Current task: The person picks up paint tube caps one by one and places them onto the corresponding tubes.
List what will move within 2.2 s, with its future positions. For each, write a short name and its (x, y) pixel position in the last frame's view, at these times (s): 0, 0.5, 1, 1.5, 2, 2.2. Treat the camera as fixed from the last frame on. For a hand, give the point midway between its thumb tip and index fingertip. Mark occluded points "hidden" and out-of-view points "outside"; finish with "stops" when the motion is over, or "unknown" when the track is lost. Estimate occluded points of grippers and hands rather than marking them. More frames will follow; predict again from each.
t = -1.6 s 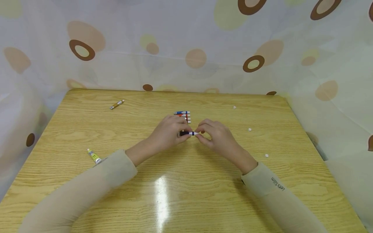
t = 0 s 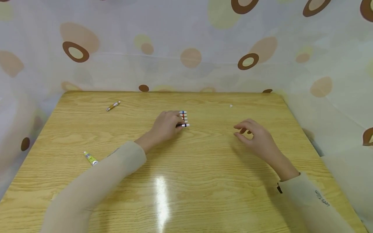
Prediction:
right hand: (237, 131) (257, 142) (262, 154) (262, 155) (259, 155) (258, 154)

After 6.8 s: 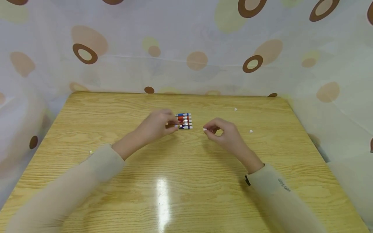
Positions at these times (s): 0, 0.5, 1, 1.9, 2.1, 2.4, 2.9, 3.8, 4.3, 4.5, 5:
ochre paint tube: (173, 126) (183, 132) (186, 135) (186, 136) (187, 136) (186, 136) (187, 136) (189, 135) stops
small white cap: (205, 129) (195, 132) (193, 135) (193, 136) (193, 136) (193, 135) (194, 136) (196, 135) stops
left hand: (182, 128) (190, 134) (193, 136) (192, 137) (192, 137) (192, 136) (193, 137) (195, 136) stops
right hand: (208, 130) (200, 133) (197, 135) (196, 136) (197, 136) (196, 136) (199, 137) stops

